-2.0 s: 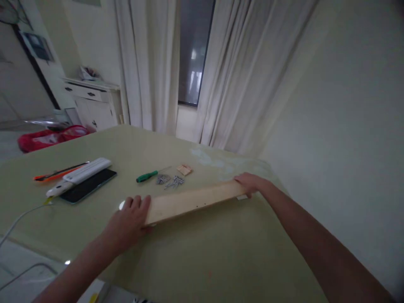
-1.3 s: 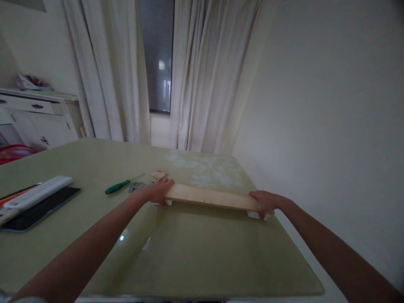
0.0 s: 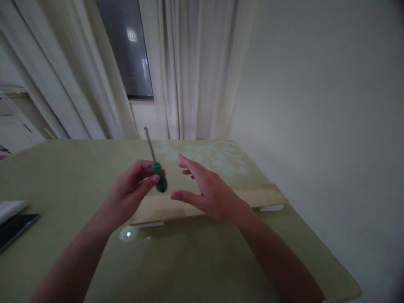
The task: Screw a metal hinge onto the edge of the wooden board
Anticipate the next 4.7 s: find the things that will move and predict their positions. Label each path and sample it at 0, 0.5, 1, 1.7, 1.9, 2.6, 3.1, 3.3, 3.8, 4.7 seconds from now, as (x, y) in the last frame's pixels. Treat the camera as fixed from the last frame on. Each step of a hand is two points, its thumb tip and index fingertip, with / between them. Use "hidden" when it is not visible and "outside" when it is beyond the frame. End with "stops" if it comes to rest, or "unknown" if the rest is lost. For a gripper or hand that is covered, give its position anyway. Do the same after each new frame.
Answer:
green-handled screwdriver: (157, 168) (214, 159) (217, 174) (213, 181) (211, 184) (210, 183) (214, 182) (223, 182) (246, 177) (217, 182)
small bunch of screws: hidden hidden hidden hidden hidden (144, 188) (168, 178) (183, 189) (200, 213) hidden
left hand: (156, 176)/(158, 172) (149, 184)/(149, 183) (138, 193)/(140, 191) (141, 194)/(139, 193) (144, 191)/(141, 190) (144, 192)/(140, 193) (168, 181)/(163, 178) (182, 189)/(182, 190) (196, 216)/(200, 213) (125, 186)/(126, 185)
right hand: (168, 198)/(174, 158) (213, 167)/(218, 158) (208, 177)/(213, 172) (204, 185)/(206, 182) (201, 189)/(205, 188) (199, 188)/(203, 188) (203, 186)/(207, 184) (210, 185)/(213, 181) (226, 177)/(230, 172) (206, 183)/(210, 180)

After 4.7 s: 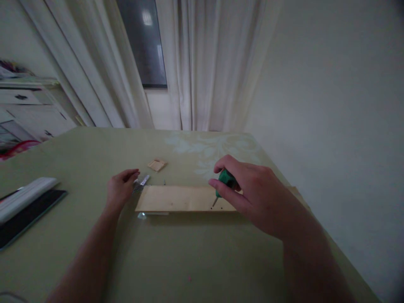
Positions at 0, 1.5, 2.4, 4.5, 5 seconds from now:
green-handled screwdriver: (223, 183) (249, 171) (229, 180) hidden (217, 193)
metal hinge: (138, 182) (216, 210) (219, 209) hidden (217, 209)
left hand: (137, 174)/(138, 173) (206, 217)/(214, 214) (211, 217)/(218, 213) unknown
right hand: (211, 182)/(216, 179) (236, 164)/(243, 161) (218, 180)/(226, 178) unknown

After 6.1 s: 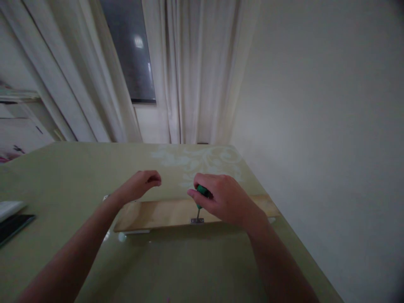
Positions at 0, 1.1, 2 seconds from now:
left hand: (160, 185)/(160, 187) (190, 223)/(191, 224) (193, 223)/(187, 225)
right hand: (189, 193)/(201, 196) (203, 204)/(200, 196) (204, 195)/(203, 187)

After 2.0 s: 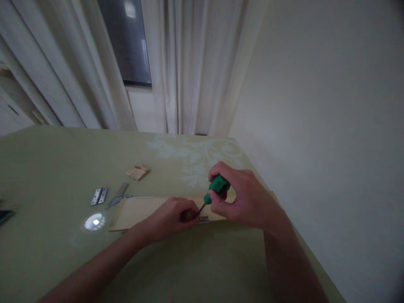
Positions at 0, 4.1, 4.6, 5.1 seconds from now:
green-handled screwdriver: (213, 192) (200, 202) (210, 200) (209, 206)
right hand: (214, 195)/(213, 187) (197, 206)/(183, 192) (194, 209)/(194, 196) (197, 201)/(194, 187)

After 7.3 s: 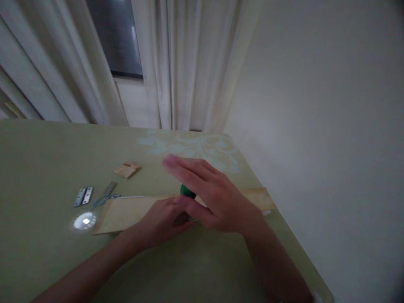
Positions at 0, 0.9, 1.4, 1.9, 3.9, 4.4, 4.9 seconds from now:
green-handled screwdriver: (187, 194) (193, 198) (194, 199) (193, 199) (192, 194) (192, 195) (192, 198)
right hand: (180, 202)/(164, 173) (188, 200)/(168, 175) (189, 204)/(167, 175) (185, 213)/(163, 178) (178, 196)/(170, 171) (188, 195)/(174, 180) (181, 209)/(163, 192)

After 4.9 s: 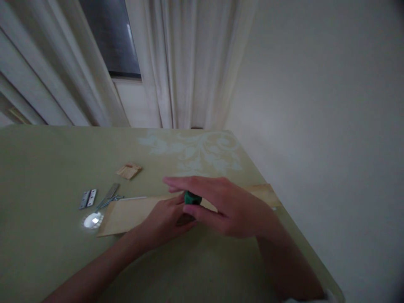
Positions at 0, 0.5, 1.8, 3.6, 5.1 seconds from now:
green-handled screwdriver: (192, 199) (196, 206) (197, 204) (194, 202) (208, 195)
right hand: (181, 211)/(162, 195) (190, 216)/(176, 201) (187, 221)/(186, 198) (188, 220)/(175, 204) (188, 171)/(203, 194)

